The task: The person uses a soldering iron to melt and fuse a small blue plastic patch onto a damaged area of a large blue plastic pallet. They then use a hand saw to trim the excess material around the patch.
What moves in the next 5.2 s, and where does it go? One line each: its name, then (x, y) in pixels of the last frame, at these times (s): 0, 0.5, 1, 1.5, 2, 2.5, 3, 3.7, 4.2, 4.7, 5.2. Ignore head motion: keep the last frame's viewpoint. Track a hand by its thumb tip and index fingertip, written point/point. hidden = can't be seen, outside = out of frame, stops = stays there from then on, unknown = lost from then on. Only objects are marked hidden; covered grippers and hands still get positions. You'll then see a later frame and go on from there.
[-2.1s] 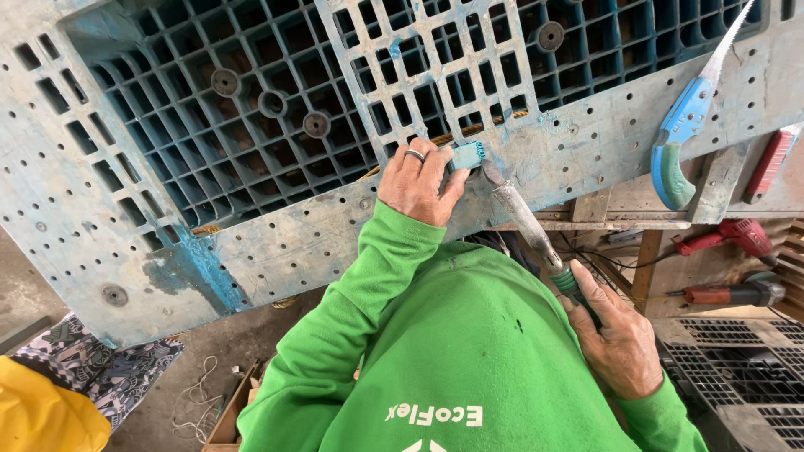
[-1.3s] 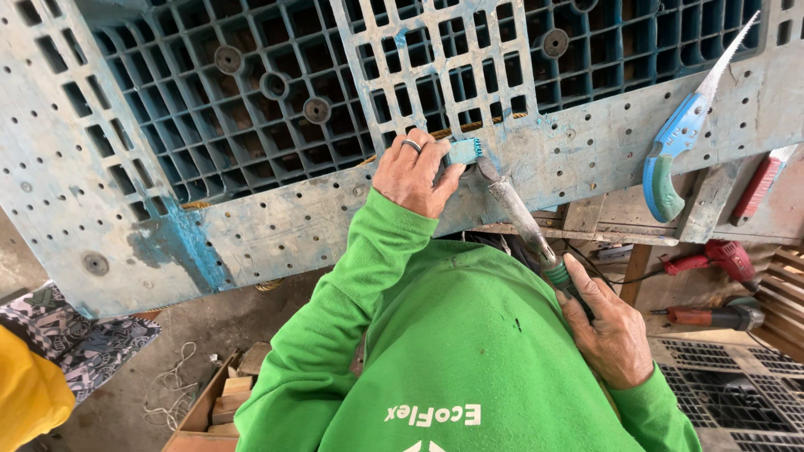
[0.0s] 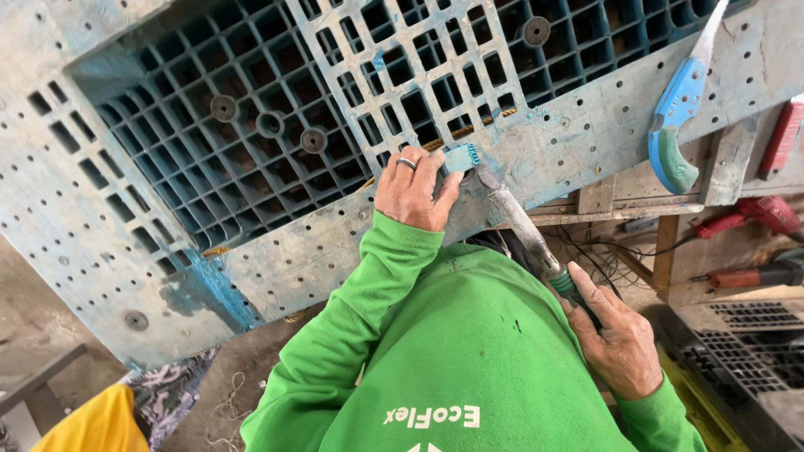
soldering iron with green and black handle: (539, 250) (565, 243) (592, 234) (603, 243) (582, 210) (563, 197) (561, 171) (594, 156) (610, 157) (618, 162) (619, 157)
left hand: (458, 177)/(438, 156) (454, 177)/(436, 152) (457, 187)/(432, 148) (448, 171)/(433, 144) (448, 183)/(440, 154) (446, 180)/(430, 157) (454, 186)/(427, 165) (473, 189)/(457, 175) (479, 187)/(463, 167) (480, 187)/(465, 163) (482, 186)/(465, 160)
right hand: (568, 309)/(574, 264) (601, 302)/(608, 258) (644, 290)/(639, 240) (626, 306)/(631, 249) (601, 275)/(609, 224) (594, 267)/(591, 208) (588, 242)/(591, 181) (597, 214)/(616, 162) (613, 212)/(629, 158) stops

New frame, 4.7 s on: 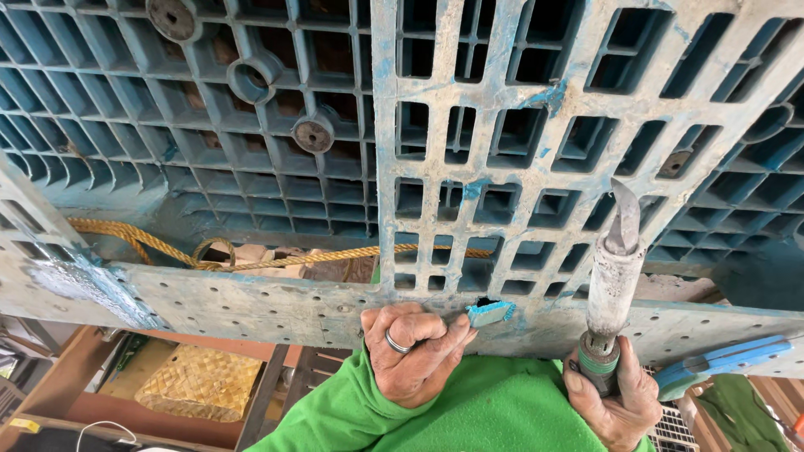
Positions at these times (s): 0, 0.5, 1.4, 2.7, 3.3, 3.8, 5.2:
soldering iron with green and black handle: (607, 320) (610, 314) (599, 409) (528, 373) (539, 366) (540, 378) (541, 392)
left hand: (466, 332)/(466, 322) (469, 333)/(468, 319) (443, 346)/(394, 289) (442, 304)/(402, 248) (440, 299)/(399, 251) stops
right hand: (573, 373)/(623, 333) (577, 366)/(625, 326) outside/(599, 433) (547, 433)/(576, 400) (560, 430)/(591, 400) (566, 436)/(592, 417) outside/(586, 429)

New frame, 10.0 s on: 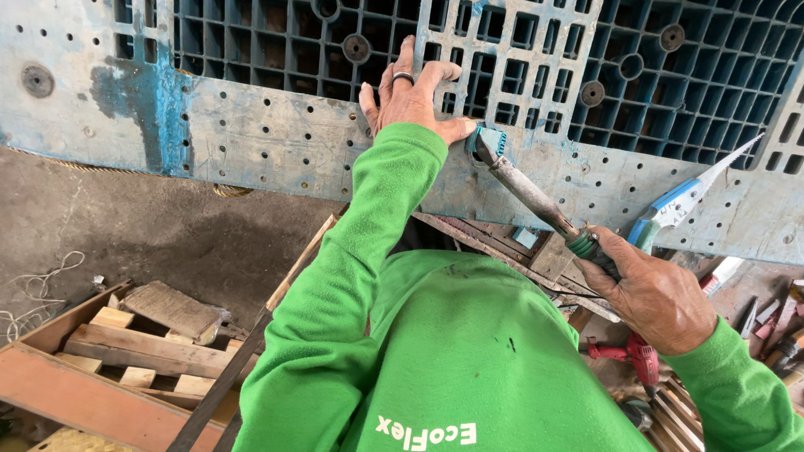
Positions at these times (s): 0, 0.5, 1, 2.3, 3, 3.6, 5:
soldering iron with green and black handle: (554, 216) (554, 220) (544, 220) (553, 206) (541, 214) (526, 196) (519, 210)
left hand: (471, 133)/(454, 77) (473, 131)/(457, 77) (470, 131)/(455, 74) (465, 131)/(452, 74) (461, 134)/(446, 80) (459, 127)/(461, 112) (453, 131)/(457, 118)
right hand: (583, 271)/(592, 227) (584, 276)/(592, 231) (574, 278)/(585, 236) (578, 260)/(587, 227) (568, 273)/(585, 230) (555, 250)/(567, 219) (551, 270)/(564, 229)

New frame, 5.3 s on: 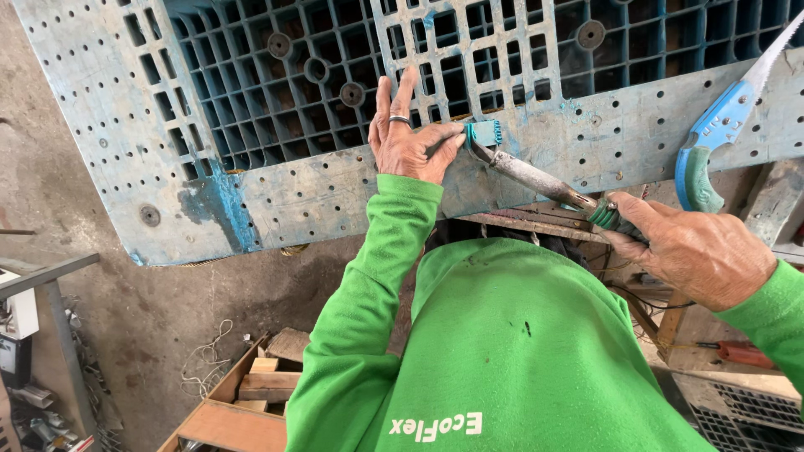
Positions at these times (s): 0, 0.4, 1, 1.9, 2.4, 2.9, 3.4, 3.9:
left hand: (463, 144)/(458, 131) (465, 143)/(460, 131) (465, 144)/(461, 131) (452, 149)/(447, 139) stops
right hand: (616, 246)/(618, 200) (611, 247)/(614, 201) (618, 248)/(618, 203) (616, 240)/(633, 217) (614, 227)/(637, 208) (624, 225)/(654, 211) (623, 227)/(654, 213) (614, 234)/(629, 204)

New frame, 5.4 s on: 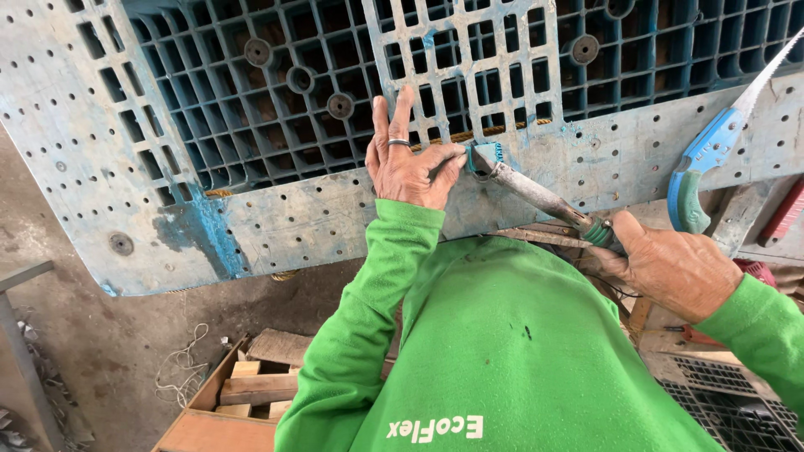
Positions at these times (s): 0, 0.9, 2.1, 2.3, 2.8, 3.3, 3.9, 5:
right hand: (599, 259)/(622, 233) (606, 263)/(631, 234) (613, 259)/(636, 229) (612, 262)/(646, 242) (602, 261)/(626, 239) (610, 253)/(645, 236) (594, 253)/(620, 232) (597, 256)/(627, 236)

